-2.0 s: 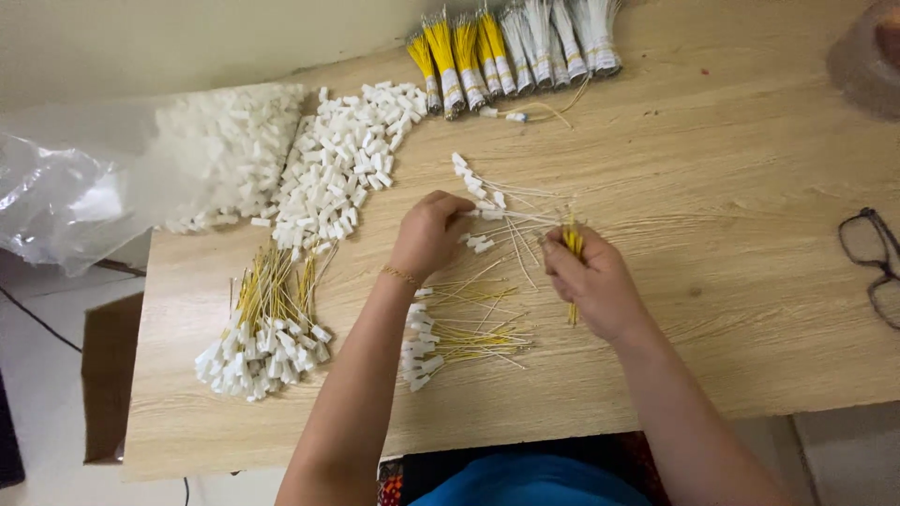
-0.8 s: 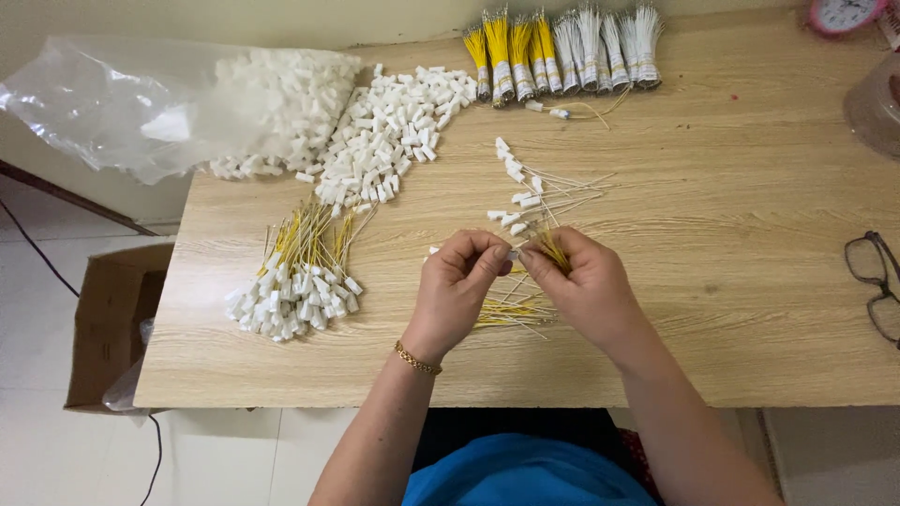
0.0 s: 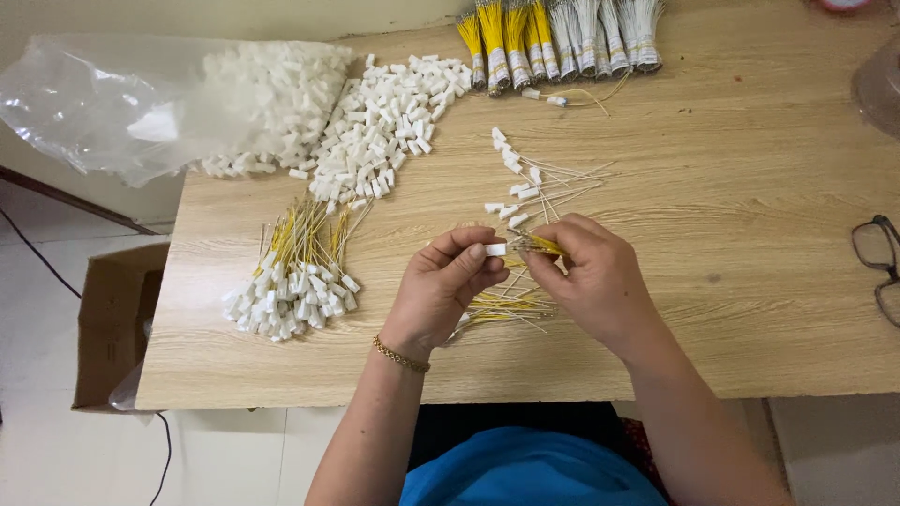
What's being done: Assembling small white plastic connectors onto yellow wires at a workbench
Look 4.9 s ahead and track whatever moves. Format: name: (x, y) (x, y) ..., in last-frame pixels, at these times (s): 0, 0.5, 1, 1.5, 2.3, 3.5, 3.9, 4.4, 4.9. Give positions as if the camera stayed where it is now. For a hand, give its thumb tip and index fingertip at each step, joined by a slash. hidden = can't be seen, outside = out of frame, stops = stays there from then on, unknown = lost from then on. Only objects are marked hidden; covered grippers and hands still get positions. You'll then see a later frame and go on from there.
bunch of yellow wires: (541, 245) (541, 252) (537, 255) (517, 263) (645, 200) (611, 213) (552, 247) (545, 249) (538, 250)
white connector with wire: (517, 219) (517, 219) (517, 219) (517, 219) (517, 219) (503, 197) (492, 240) (497, 242) (501, 248)
left hand: (480, 248)/(490, 234) (482, 250)/(495, 242) (485, 250)/(493, 244) (476, 255)/(482, 250) (504, 223)/(501, 209) (511, 193)/(517, 185) (485, 243)/(491, 219) (486, 242)/(493, 222) (492, 245)/(495, 232)
right hand: (525, 252)/(530, 248) (522, 257)/(521, 251) (530, 263)/(532, 254) (502, 272)/(512, 260) (630, 196)/(630, 202) (579, 210)/(580, 214) (531, 251)/(536, 249) (527, 255)/(531, 249) (527, 253)/(529, 255)

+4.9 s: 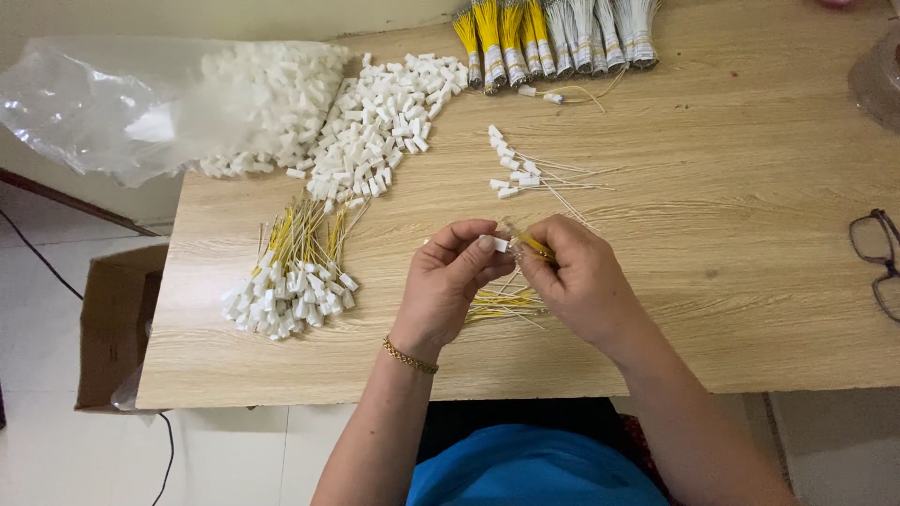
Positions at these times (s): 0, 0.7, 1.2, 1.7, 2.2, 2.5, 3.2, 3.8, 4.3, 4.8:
bunch of yellow wires: (534, 246) (505, 250) (618, 202) (608, 206) (570, 230) (558, 245) (547, 250) (547, 250) (532, 253) (496, 250)
white connector with wire: (498, 245) (474, 253) (451, 243) (430, 235) stops
white connector with wire: (508, 193) (508, 193) (508, 193) (517, 183) (518, 227) (505, 245) (504, 247) (507, 249) (503, 253) (478, 253)
left hand: (488, 242)/(492, 229) (468, 249)/(467, 240) (491, 219)/(486, 206) (508, 199)/(510, 187) (517, 235)/(523, 216) (495, 244)/(502, 230) (499, 247)/(504, 232) (501, 248)/(506, 233) (500, 248)/(511, 233) (476, 257)/(482, 243)
right hand: (523, 249)/(525, 250) (498, 256)/(500, 257) (602, 193)/(592, 208) (582, 204)/(580, 209) (546, 233)/(546, 229) (539, 243)/(537, 241) (538, 249)/(535, 242) (531, 251)/(525, 246) (527, 261)/(527, 251) (505, 254)/(502, 254)

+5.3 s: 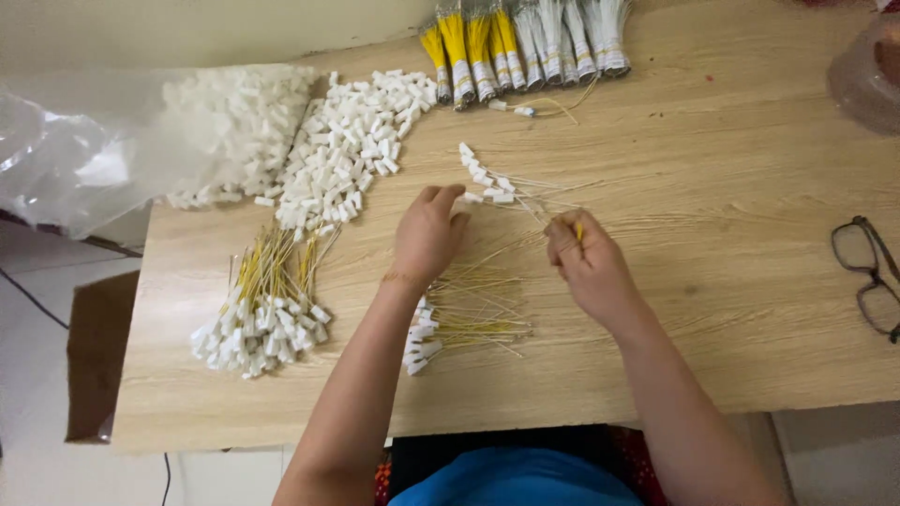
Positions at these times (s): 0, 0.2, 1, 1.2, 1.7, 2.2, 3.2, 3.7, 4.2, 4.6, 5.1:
bunch of yellow wires: (577, 232) (580, 229) (534, 272) (518, 287) (516, 290) (502, 293) (508, 293) (496, 280) (515, 255) (668, 199) (636, 209)
white connector with wire: (472, 198) (474, 196) (473, 272) (466, 281) (456, 277) (456, 285) (456, 285) (462, 288) (443, 270) (431, 262) (417, 253)
left hand: (465, 217)/(461, 190) (477, 207)/(471, 189) (457, 270)/(467, 256) (446, 275)/(456, 261) (436, 265)/(449, 266) (438, 269)/(449, 272) (437, 269)/(451, 274) (446, 273)/(452, 280) (446, 261)/(442, 265) (467, 236)/(466, 223) (512, 215)/(514, 205)
right hand: (557, 222)/(550, 235) (557, 224)/(552, 243) (499, 275)/(497, 271) (484, 290)/(485, 284) (498, 290)/(496, 292) (494, 300)/(483, 295) (498, 300)/(491, 305) (489, 290)/(490, 291) (512, 258)/(500, 270) (654, 193)/(635, 201) (607, 193)/(594, 195)

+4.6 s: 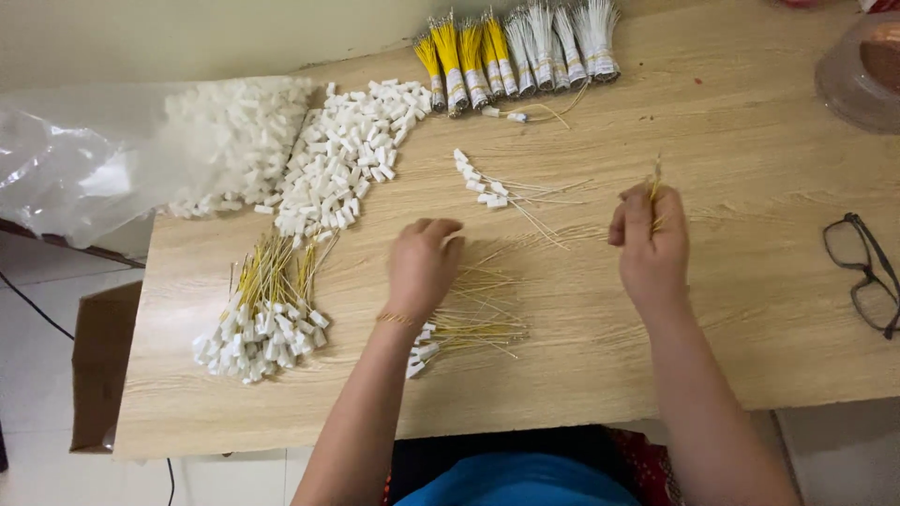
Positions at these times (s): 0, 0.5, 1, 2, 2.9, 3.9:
bunch of yellow wires: (654, 200) (624, 211) (511, 246) (498, 290) (491, 296) (471, 294)
white connector with wire: (496, 202) (502, 204) (481, 239) (442, 292) stops
left hand: (461, 240)/(459, 227) (506, 219)/(507, 209) (479, 244)/(479, 231) (434, 286)/(443, 267) (419, 275)/(440, 273) (423, 275)/(437, 275)
right hand: (640, 194)/(623, 203) (595, 195)/(582, 197) (499, 242)/(495, 240) (469, 297)/(475, 288) (465, 297)/(470, 292) (454, 297)/(464, 287)

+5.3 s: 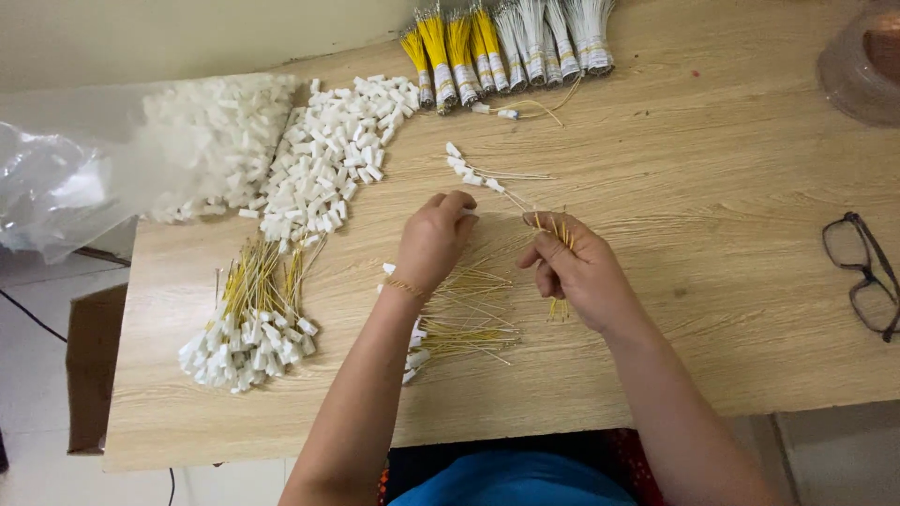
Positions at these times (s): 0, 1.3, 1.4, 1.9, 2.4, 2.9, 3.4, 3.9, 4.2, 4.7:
bunch of yellow wires: (561, 250) (468, 310) (466, 312) (468, 313) (466, 309) (464, 301) (484, 268) (590, 233) (580, 232) (520, 276)
white connector with wire: (468, 212) (406, 309) (407, 309) (421, 316) (426, 319) (428, 315) (406, 295) hidden hidden hidden
white connector with wire: (472, 180) (472, 180) (472, 180) (472, 180) (472, 180) (472, 180) (472, 180) (472, 180) (465, 197) (426, 265)
left hand: (472, 218)/(473, 207) (420, 300)/(423, 278) (415, 300)/(423, 278) (416, 302)/(430, 284) (424, 303)/(433, 289) (427, 298)/(435, 286) (416, 285)/(423, 274) (458, 201)/(462, 184) (466, 207)/(462, 194) (421, 265)/(425, 252)
right hand: (541, 234)/(527, 226) (447, 307)/(446, 308) (446, 311)/(441, 311) (452, 315)/(452, 313) (447, 316)/(448, 312) (453, 309)/(457, 302) (472, 267)/(464, 276) (568, 222)/(566, 232) (551, 235)/(553, 229) (477, 270)/(479, 265)

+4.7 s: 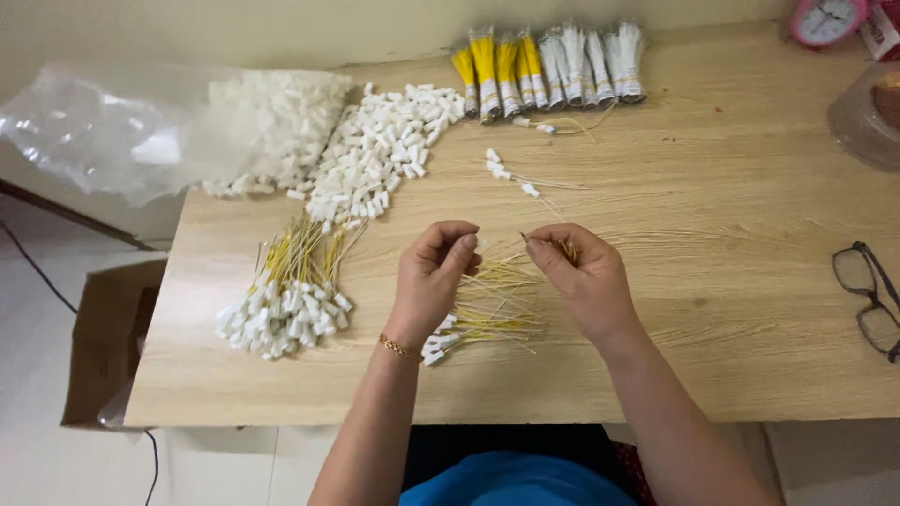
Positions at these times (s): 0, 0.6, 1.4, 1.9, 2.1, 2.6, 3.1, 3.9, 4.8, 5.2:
bunch of yellow wires: (568, 250) (516, 276) (518, 282) (521, 279) (517, 282) (508, 280) (586, 230) (611, 225) (518, 283) (518, 289)
white connector with wire: (474, 242) (467, 274) (464, 274) (471, 279) (473, 280) (477, 278) (440, 261) hidden hidden hidden
white connector with wire: (530, 190) (530, 190) (530, 190) (530, 190) (530, 190) (530, 190) (530, 190) (521, 196) (469, 275) (470, 282)
left hand: (470, 240)/(474, 230) (466, 273)/(471, 266) (452, 257)/(465, 265) (458, 259)/(470, 269) (461, 263)/(472, 270) (464, 260)/(472, 269) (459, 260)/(449, 250) (521, 204)/(522, 193) (458, 275)/(460, 261) (455, 281)/(463, 268)
right hand: (530, 242)/(530, 239) (489, 273)/(485, 269) (496, 281)/(494, 277) (496, 277)/(498, 279) (490, 280)/(490, 282) (497, 282)/(496, 279) (578, 217)/(564, 227) (581, 219)/(580, 220) (492, 284)/(491, 279) (488, 284)/(484, 278)

